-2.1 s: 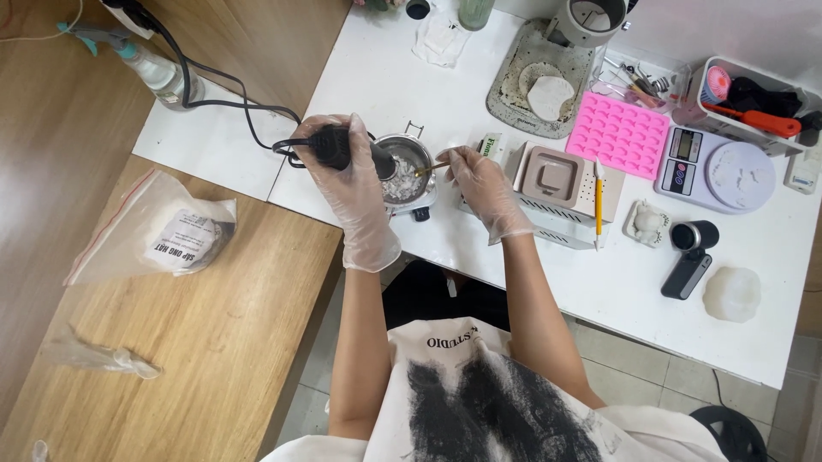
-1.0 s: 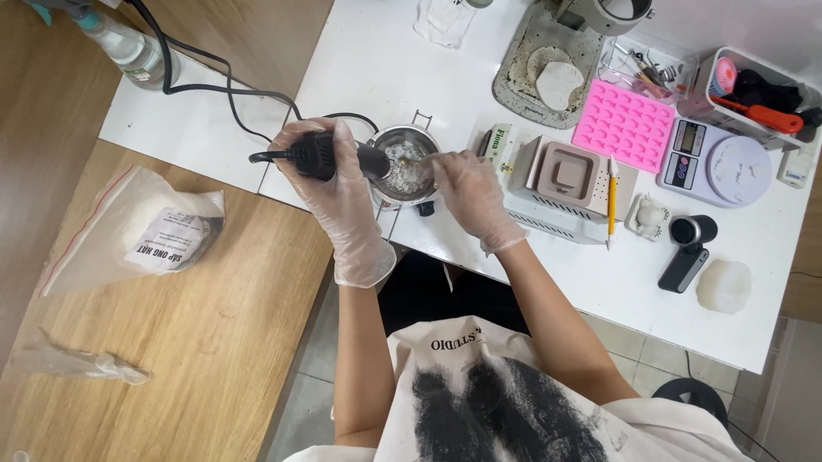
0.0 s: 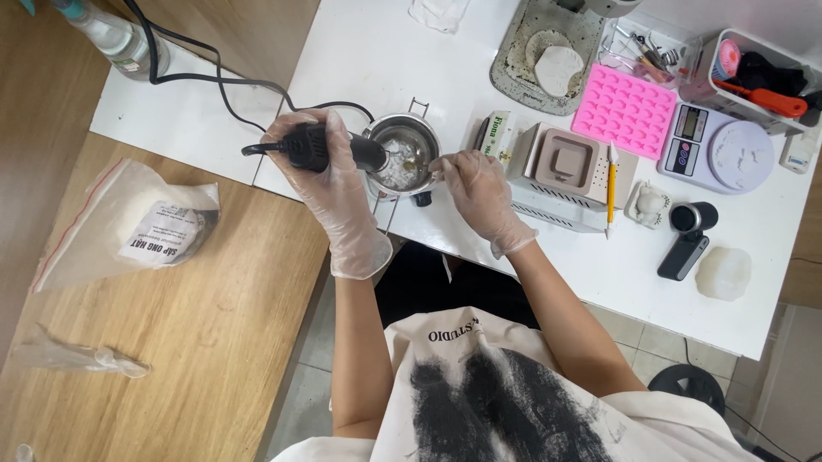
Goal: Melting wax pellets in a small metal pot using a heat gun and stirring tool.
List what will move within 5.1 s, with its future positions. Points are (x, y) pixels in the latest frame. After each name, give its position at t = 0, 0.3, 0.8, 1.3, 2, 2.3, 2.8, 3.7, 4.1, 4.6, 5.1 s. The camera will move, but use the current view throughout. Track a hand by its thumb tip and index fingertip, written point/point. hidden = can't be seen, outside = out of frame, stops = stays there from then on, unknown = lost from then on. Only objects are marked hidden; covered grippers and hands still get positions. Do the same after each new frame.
black heat gun with red tip: (324, 149) (322, 147) (314, 148) (284, 200) (277, 192) (282, 176) (275, 172) (273, 179) stops
small gold stirring spoon: (424, 164) (429, 153) (426, 163) (422, 156) (425, 149) (431, 152) (428, 148) (424, 145) (432, 156) stops
left hand: (336, 119)/(305, 118) (335, 119)/(299, 115) (328, 116)/(297, 124) (329, 194)/(320, 168) (315, 226)/(329, 220) (311, 218)/(330, 214) (296, 218)/(320, 205) (274, 236)/(289, 197) (372, 222)/(367, 215) (390, 226)/(359, 191) (391, 224)/(373, 196)
right hand: (445, 167)/(436, 168) (447, 162)/(440, 159) (445, 169)/(436, 167) (440, 147)/(433, 156) (444, 132)/(439, 146) (441, 138)/(440, 150) (445, 130)/(440, 147) (436, 131)/(435, 142) (440, 136)/(446, 148) (446, 133)/(447, 149) (439, 143)/(443, 151)

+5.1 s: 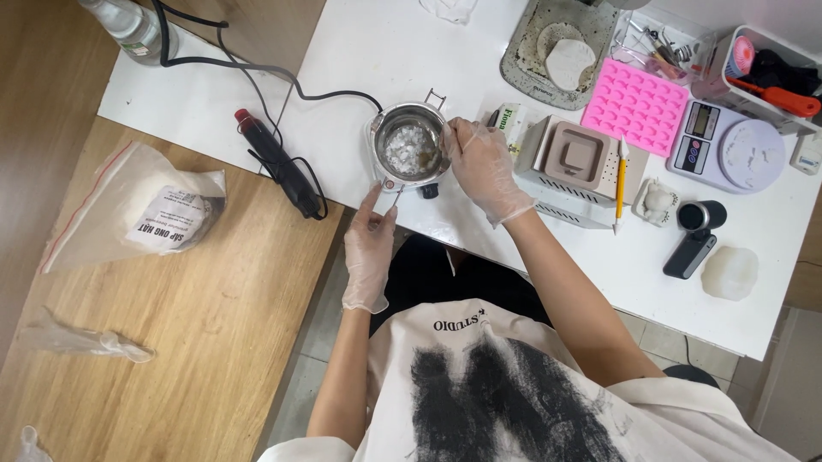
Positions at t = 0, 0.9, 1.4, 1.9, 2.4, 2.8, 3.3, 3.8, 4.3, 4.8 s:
small gold stirring spoon: (438, 150) (431, 136) (432, 140) (431, 136) (429, 128) (425, 131) (433, 126) (437, 138) stops
left hand: (395, 212)/(378, 184) (395, 214)/(379, 184) (394, 213)/(377, 182) (391, 212)/(375, 181) (379, 207)/(367, 173) (383, 209)/(371, 178) (422, 225)/(411, 209) (440, 192)/(427, 186) (425, 191)/(443, 192) (413, 199)/(443, 198)
right hand: (446, 131)/(450, 140) (445, 121)/(443, 134) (444, 122)/(444, 137) (443, 123)/(444, 130) (443, 113)/(442, 127) (436, 118)/(437, 131) (463, 110)/(452, 124) (469, 122)/(457, 135) stops

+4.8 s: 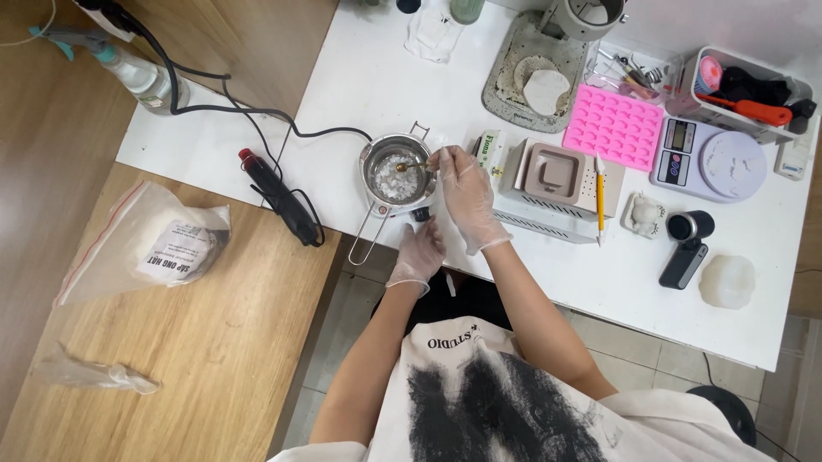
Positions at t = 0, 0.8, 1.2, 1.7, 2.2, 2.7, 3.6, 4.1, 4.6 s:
left hand: (406, 222)/(434, 219) (412, 215)/(431, 220) (410, 225)/(403, 215) (421, 230)/(411, 213) (421, 229)/(424, 219) (426, 219)/(407, 217) (394, 173)/(385, 172) (380, 205)/(347, 176) (374, 246)/(360, 206)
right hand: (443, 151)/(434, 161) (448, 150)/(439, 160) (448, 152)/(440, 162) (451, 153)/(441, 163) (453, 152)/(441, 163) (452, 152)/(442, 162) (449, 147)/(439, 157) (436, 146)/(430, 148) (425, 146)/(427, 156)

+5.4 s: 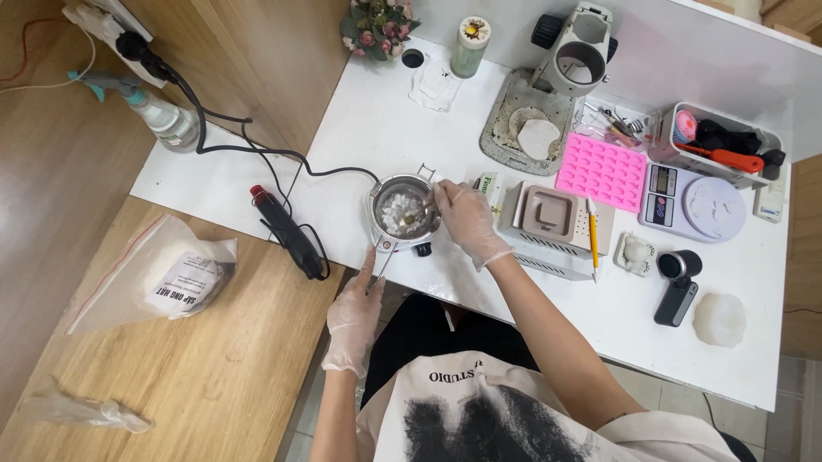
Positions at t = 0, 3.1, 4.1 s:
left hand: (381, 284)/(372, 248) (204, 379)/(239, 371) (401, 267)/(377, 256)
right hand: (436, 187)/(437, 197) (732, 280)/(697, 272) (445, 185)/(452, 173)

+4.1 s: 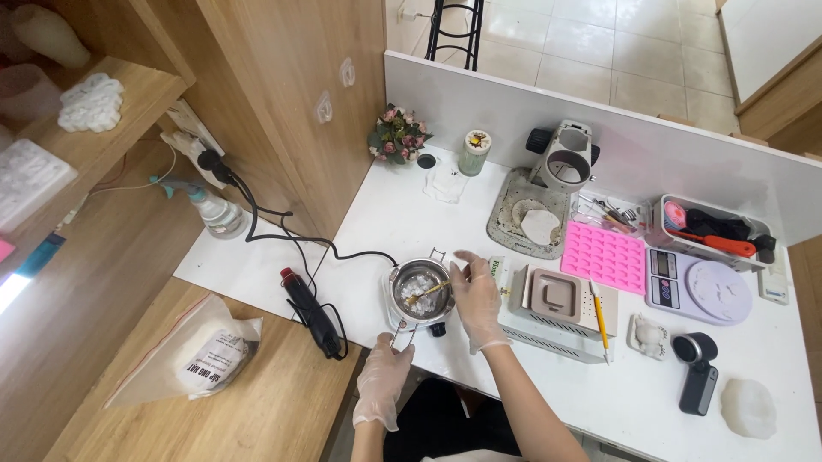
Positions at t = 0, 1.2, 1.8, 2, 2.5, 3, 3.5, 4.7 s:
small gold stirring spoon: (430, 290) (424, 298) (427, 290) (427, 282) (413, 294) (415, 275) (427, 280) (425, 282)
right hand: (450, 270)/(455, 259) (441, 279)/(436, 279) (437, 277)/(434, 277) (441, 273)/(440, 278) (429, 277)/(428, 282) (439, 273)/(434, 280) (444, 270)/(441, 279) (445, 274)/(441, 281)

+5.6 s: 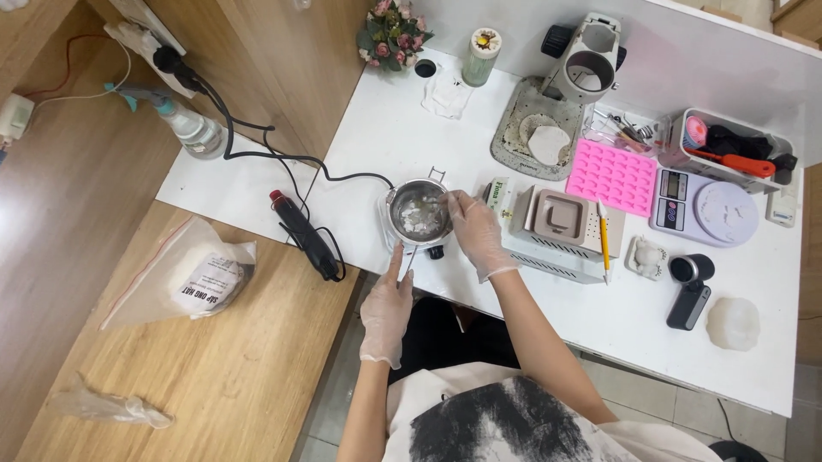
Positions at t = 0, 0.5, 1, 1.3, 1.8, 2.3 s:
right hand: (454, 196)/(448, 204) (456, 194)/(450, 204) (451, 199)/(444, 206) (454, 202)/(453, 206) (442, 214)/(446, 213) (440, 182)/(443, 189)

